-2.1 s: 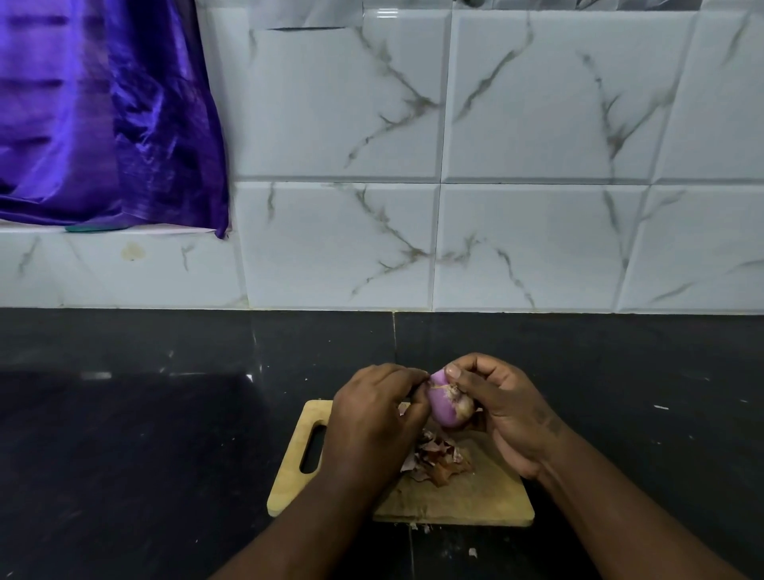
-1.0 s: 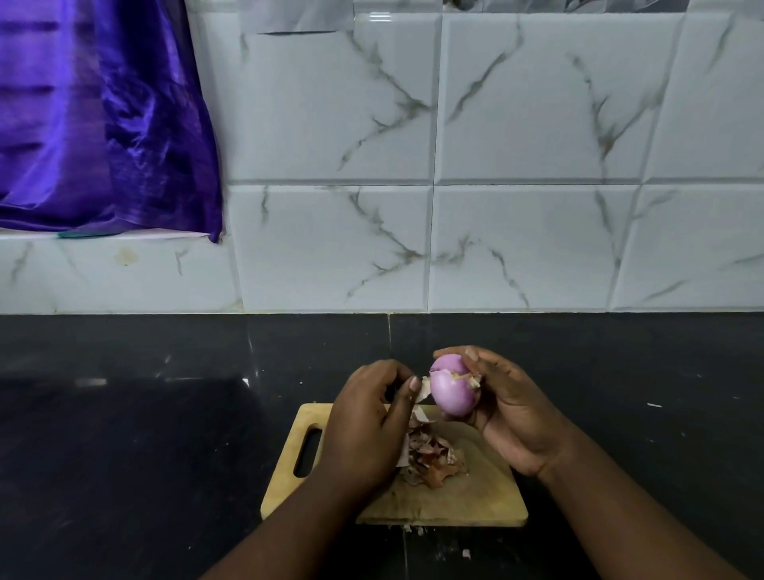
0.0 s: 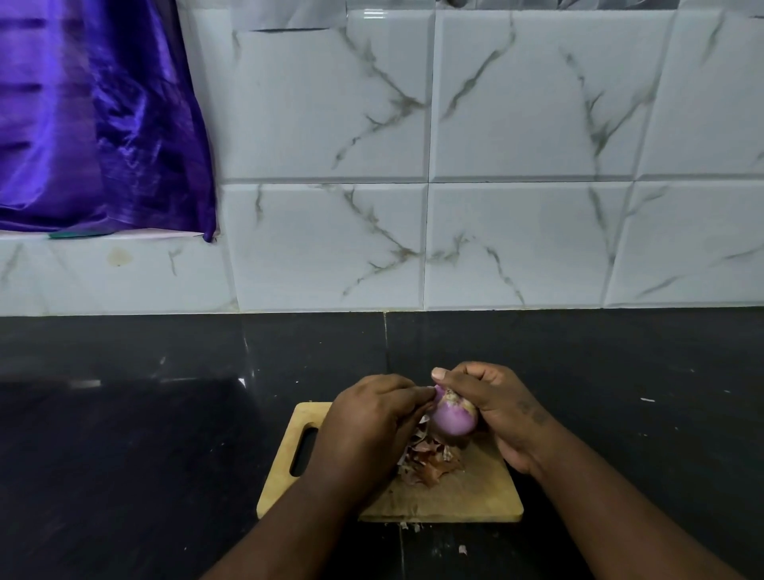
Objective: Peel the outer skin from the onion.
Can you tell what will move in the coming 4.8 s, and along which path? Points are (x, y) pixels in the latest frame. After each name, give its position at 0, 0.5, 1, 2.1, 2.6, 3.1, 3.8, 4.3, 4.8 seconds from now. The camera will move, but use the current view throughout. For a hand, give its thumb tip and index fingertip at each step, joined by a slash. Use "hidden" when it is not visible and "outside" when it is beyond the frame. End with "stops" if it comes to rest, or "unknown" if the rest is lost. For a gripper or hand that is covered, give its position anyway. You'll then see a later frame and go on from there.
small red onion: (454, 413) (446, 411) (439, 398) (455, 387) (453, 380) (438, 372) (426, 375) (426, 393) (434, 395)
left hand: (426, 408)/(433, 390) (425, 396)/(429, 387) (393, 393)/(397, 396) (404, 390)/(402, 405) (421, 393)/(425, 348) (412, 384)/(418, 378) (386, 389)/(403, 386) (406, 383)/(411, 364) (414, 394)/(418, 382)
right hand: (433, 371)/(439, 395) (432, 373)/(438, 392) (449, 371)/(427, 372) (463, 357)/(431, 363) (452, 351)/(431, 354) (468, 334)/(428, 358) (424, 398)/(426, 348) (421, 411)/(420, 367) (423, 405)/(422, 372)

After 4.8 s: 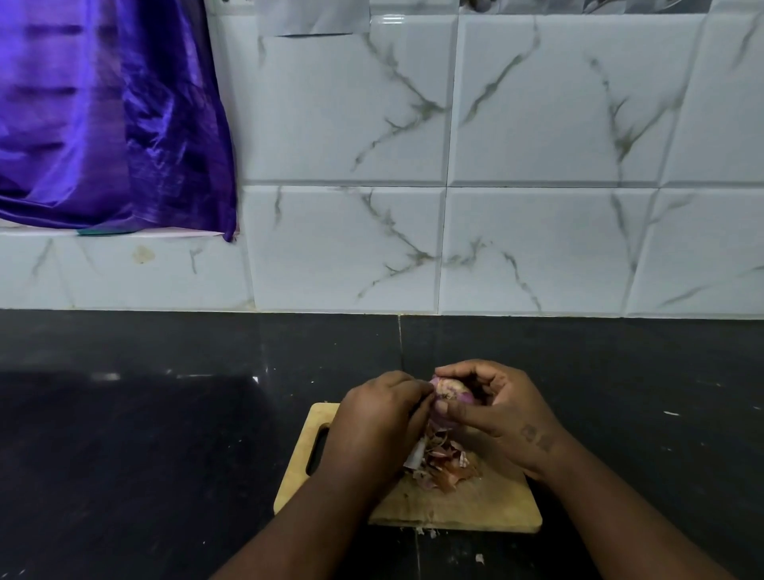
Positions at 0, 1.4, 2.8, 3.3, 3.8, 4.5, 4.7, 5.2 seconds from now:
small red onion: (451, 399) (448, 393) (451, 410) (444, 395) (437, 393) (441, 390) stops
left hand: (432, 398)/(435, 386) (418, 383)/(418, 385) (428, 397)/(445, 387) (416, 387)/(427, 374) (405, 381)/(419, 381) (392, 363)/(402, 400) (401, 388)/(409, 365) (414, 388)/(424, 376)
right hand: (441, 410)/(439, 376) (447, 419)/(448, 366) (450, 409)/(444, 374) (432, 419)/(443, 379) (428, 423)/(433, 375) (443, 420)/(443, 369) (438, 419)/(441, 368) (435, 414)/(440, 369)

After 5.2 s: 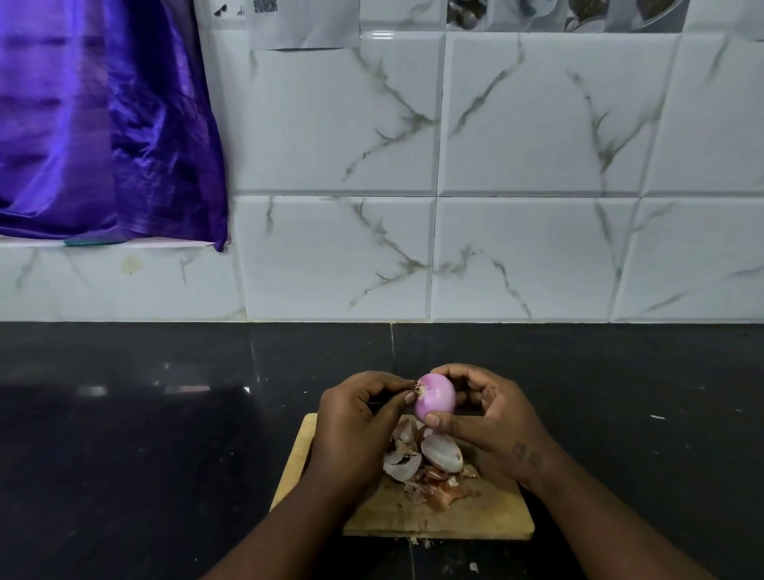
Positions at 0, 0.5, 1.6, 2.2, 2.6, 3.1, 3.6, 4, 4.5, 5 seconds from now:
left hand: (407, 397)/(416, 385) (397, 392)/(406, 392) (386, 402)/(401, 393) (411, 391)/(415, 382) (409, 392)/(413, 387) (408, 395)/(417, 381) (394, 398)/(403, 400) (411, 392)/(415, 378) (410, 398)/(418, 389) (411, 393)/(419, 388)
right hand: (428, 423)/(433, 378) (430, 424)/(429, 376) (446, 415)/(433, 363) (444, 406)/(430, 368) (441, 404)/(427, 372) (447, 400)/(432, 366) (448, 405)/(431, 362) (452, 400)/(433, 362) (446, 408)/(432, 371) (448, 400)/(433, 366)

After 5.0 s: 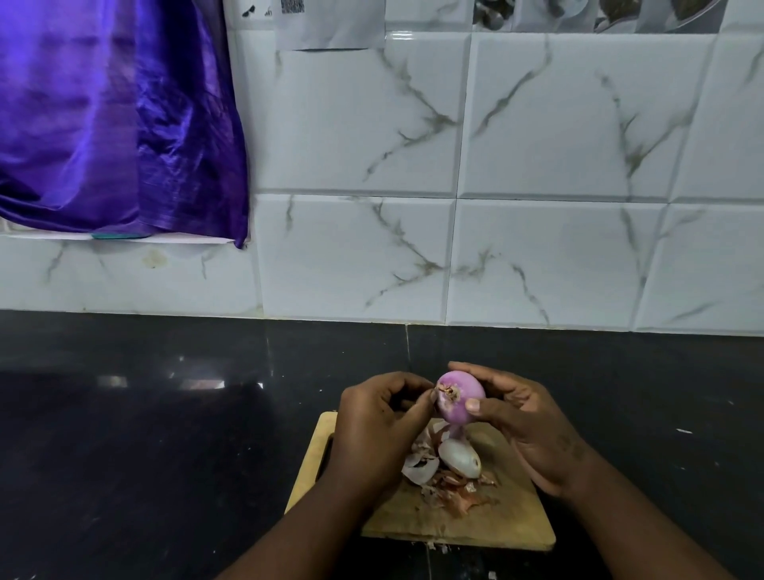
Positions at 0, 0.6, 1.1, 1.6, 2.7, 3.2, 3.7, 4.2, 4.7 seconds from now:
left hand: (430, 395)/(438, 391) (415, 391)/(429, 402) (411, 396)/(419, 400) (432, 394)/(439, 398) (419, 387)/(434, 385) (425, 393)/(431, 392) (422, 396)/(427, 398) (427, 384)/(440, 383) (419, 388)/(438, 388)
right hand: (468, 404)/(453, 369) (480, 407)/(455, 362) (478, 405)/(453, 362) (465, 409)/(450, 366) (466, 405)/(454, 363) (456, 415)/(454, 364) (465, 418)/(453, 368) (472, 408)/(453, 363) (472, 409)/(450, 364)

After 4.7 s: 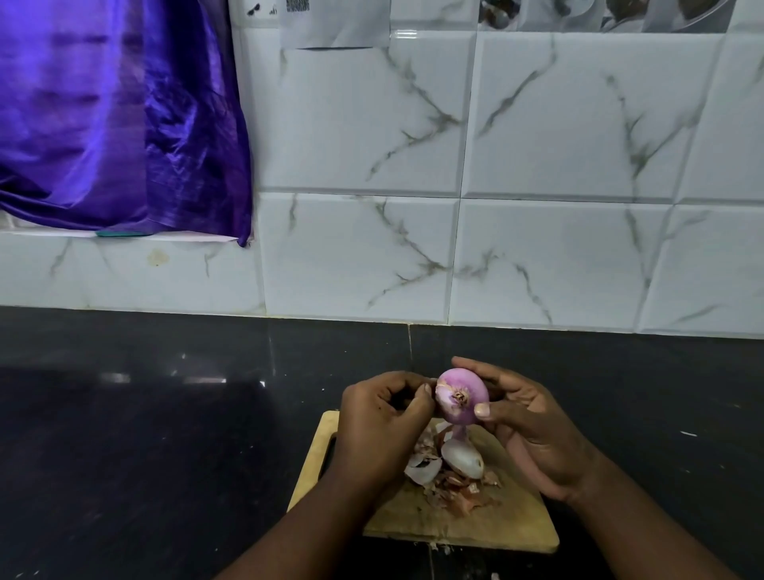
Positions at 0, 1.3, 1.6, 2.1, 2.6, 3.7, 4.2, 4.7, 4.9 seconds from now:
small red onion: (462, 396) (467, 389) (469, 386) (464, 390) (461, 396) (462, 402) (465, 413) stops
left hand: (422, 388)/(442, 388) (417, 407)/(439, 403) (418, 397)/(435, 384) (434, 389)/(442, 395) (428, 396)/(434, 402) (433, 392)/(441, 380) (434, 395)/(441, 388) (436, 408)/(447, 397) (436, 406)/(443, 397)
right hand: (475, 410)/(454, 364) (483, 409)/(460, 361) (484, 406)/(461, 358) (475, 412)/(460, 363) (471, 417)/(453, 368) (477, 404)/(450, 369) (481, 399)/(449, 384) stops

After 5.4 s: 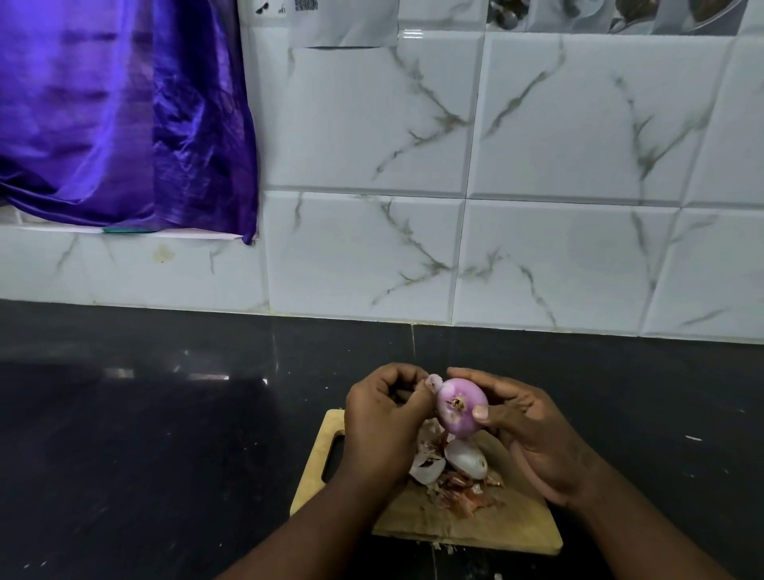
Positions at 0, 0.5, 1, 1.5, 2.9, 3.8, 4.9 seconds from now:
small red onion: (462, 405) (464, 403) (463, 413) (463, 402) (471, 389) (466, 391) (474, 392)
left hand: (429, 382)/(433, 387) (434, 383)/(443, 377) (435, 401)/(444, 388) (431, 385)/(443, 387) (452, 392)/(456, 378) (449, 400)/(448, 393) (459, 406)/(462, 377)
right hand: (472, 408)/(453, 374) (479, 409)/(456, 370) (471, 420)/(453, 381) (476, 418)/(457, 372) (484, 393)/(464, 366) (477, 395)/(466, 367) (487, 381)/(463, 378)

